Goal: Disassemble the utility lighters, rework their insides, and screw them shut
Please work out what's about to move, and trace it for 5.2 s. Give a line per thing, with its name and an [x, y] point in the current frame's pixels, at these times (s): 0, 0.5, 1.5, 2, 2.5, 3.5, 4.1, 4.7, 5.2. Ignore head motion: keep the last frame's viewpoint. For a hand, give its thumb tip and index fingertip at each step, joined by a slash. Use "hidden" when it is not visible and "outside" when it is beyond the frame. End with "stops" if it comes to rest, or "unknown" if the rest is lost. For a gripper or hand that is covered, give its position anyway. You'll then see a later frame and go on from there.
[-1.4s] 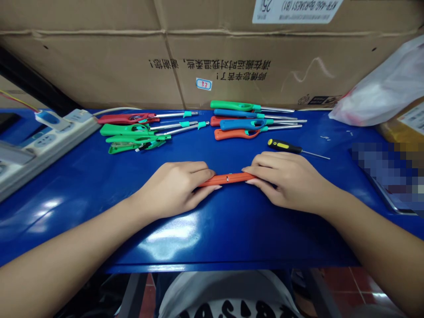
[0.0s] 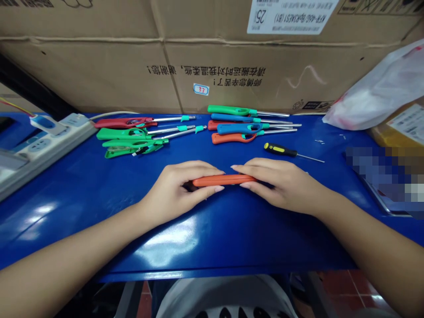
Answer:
orange utility lighter: [227, 180] [225, 183] [226, 172] [227, 176] [229, 179] [224, 182] [214, 160] [224, 183] [223, 184]
left hand: [222, 190]/[228, 178] [221, 193]/[225, 183] [205, 183]/[225, 169] [211, 185]/[224, 172] [221, 190]/[226, 172] [220, 194]/[232, 182] [206, 161]/[205, 160] [223, 181]/[226, 181] [226, 180]/[226, 186]
right hand: [245, 184]/[231, 171] [239, 187]/[233, 180] [256, 172]/[251, 170] [249, 178]/[245, 175] [243, 185]/[234, 176] [244, 184]/[235, 175] [284, 158]/[276, 157] [253, 180]/[243, 171] [250, 180]/[247, 175]

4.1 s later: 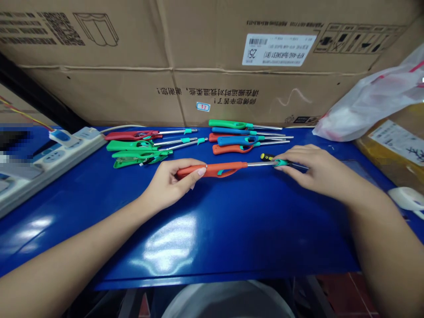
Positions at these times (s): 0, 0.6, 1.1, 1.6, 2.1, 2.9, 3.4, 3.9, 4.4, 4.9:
orange utility lighter: [215, 170] [225, 191] [225, 192] [226, 186] [229, 182] [231, 178] [230, 178] [228, 180] [235, 184] [236, 184]
black and yellow screwdriver: [270, 158] [270, 158] [270, 158] [270, 158] [270, 158] [270, 158] [270, 158] [274, 159] [277, 160] [282, 157]
left hand: [209, 170]/[208, 169] [225, 188]/[227, 189] [227, 187]/[227, 194] [216, 170]/[225, 189] [220, 190]/[221, 177] [215, 186]/[219, 170] [217, 187]/[217, 173] [212, 186]/[213, 176] [216, 193]/[222, 182] [216, 193]/[222, 182]
right hand: [278, 167]/[272, 166] [251, 187]/[242, 180] [249, 187]/[246, 183] [253, 180]/[252, 179] [259, 186]/[256, 183] [260, 178]/[253, 177] [258, 178]/[256, 179] [268, 158]/[260, 160] [272, 162]/[270, 158] [278, 160]/[273, 155]

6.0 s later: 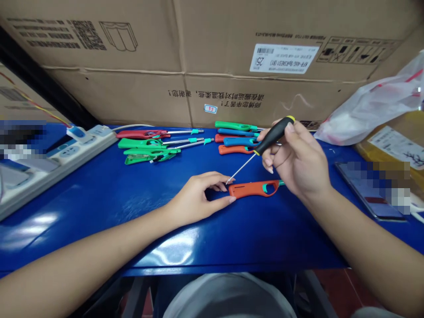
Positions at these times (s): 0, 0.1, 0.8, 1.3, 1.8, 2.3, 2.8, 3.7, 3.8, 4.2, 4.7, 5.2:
black and yellow screwdriver: [268, 140] [263, 144] [259, 151] [258, 153] [260, 154] [268, 152] [257, 163] [253, 165] [250, 165] hidden hidden [252, 163]
left hand: [235, 200]/[236, 184] [234, 192]/[234, 180] [230, 188]/[232, 189] [230, 191]/[232, 192] [231, 191]/[232, 194] [237, 204]/[235, 180] [238, 202]/[240, 184] [237, 202]/[241, 185] [237, 202]/[240, 185] [237, 204]/[240, 188] [240, 201]/[244, 187] [242, 205]/[246, 188]
right hand: [282, 123]/[280, 131] [280, 129]/[276, 133] [280, 141]/[273, 142] [278, 140]/[272, 143] [280, 143]/[275, 142] [280, 146]/[274, 137] [270, 166]/[262, 149] [259, 169]/[264, 143] [253, 166]/[262, 140] [238, 170]/[232, 147] [246, 166]/[239, 148] [255, 160]/[236, 131]

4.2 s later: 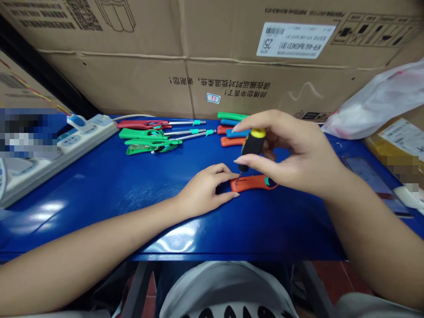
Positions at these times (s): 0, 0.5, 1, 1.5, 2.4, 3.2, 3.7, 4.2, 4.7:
black and yellow screwdriver: [250, 150] [265, 148] [260, 149] [265, 152] [268, 160] [262, 158] [267, 160] [268, 156] [264, 160]
right hand: [241, 159]/[235, 136] [250, 155]/[243, 137] [260, 149]/[241, 117] [251, 161]/[248, 147] [246, 166]/[251, 158] [247, 168]/[243, 151] [245, 169]/[248, 153] [251, 160]/[252, 148] [250, 166]/[246, 154]

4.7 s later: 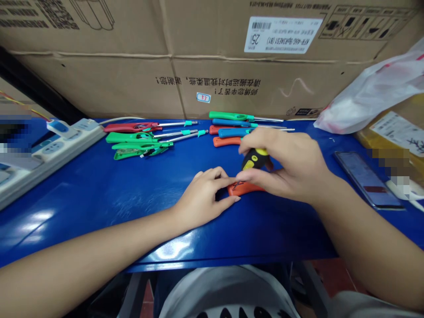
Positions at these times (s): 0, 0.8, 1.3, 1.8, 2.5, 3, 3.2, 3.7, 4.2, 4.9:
orange utility lighter: [249, 187] [247, 190] [245, 189] [251, 185] [251, 191] [251, 192] [250, 189] [248, 190] [247, 184] [226, 127]
black and yellow screwdriver: [252, 162] [252, 164] [254, 166] [252, 161] [246, 163] [246, 162] [248, 162] [246, 161] [320, 106] [268, 166]
left hand: [238, 198]/[240, 186] [238, 198]/[240, 186] [239, 198]/[241, 185] [239, 198]/[241, 186] [238, 199]/[239, 190] [237, 200]/[237, 189] [233, 198]/[233, 188] [233, 198]/[231, 190] [223, 196]/[225, 185] [206, 137]/[206, 130]
right hand: [238, 169]/[234, 156] [239, 179]/[236, 161] [238, 173]/[233, 168] [247, 167]/[225, 145] [237, 177]/[230, 152] [239, 171]/[227, 149] [243, 172]/[225, 147] [238, 169]/[228, 144] [325, 95]/[309, 77] [250, 168]/[261, 174]

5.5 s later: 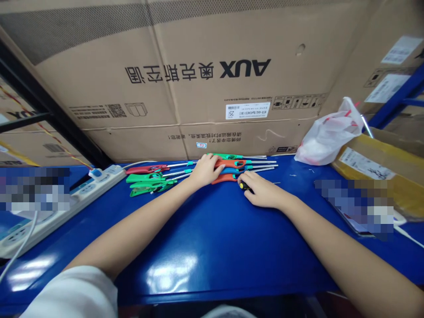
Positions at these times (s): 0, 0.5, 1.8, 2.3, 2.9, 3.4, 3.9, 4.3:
empty green lighter shell half: [148, 185] [148, 185] [212, 209] [222, 202] [215, 196] [211, 197] [207, 186] [221, 235]
green lighter shell half with trigger: [148, 191] [148, 191] [213, 218] [224, 217] [220, 217] stops
metal nozzle tube with wires and teal collar: [182, 178] hidden [253, 219] [261, 215] [261, 215] [230, 211] [234, 194] [235, 190]
right hand: [247, 191]/[241, 190] [252, 185]/[243, 180] [256, 184]/[249, 178] [239, 200]/[244, 208] [242, 200]/[245, 201] [234, 212]/[235, 213] [238, 194]/[240, 194] [241, 190]/[240, 187]

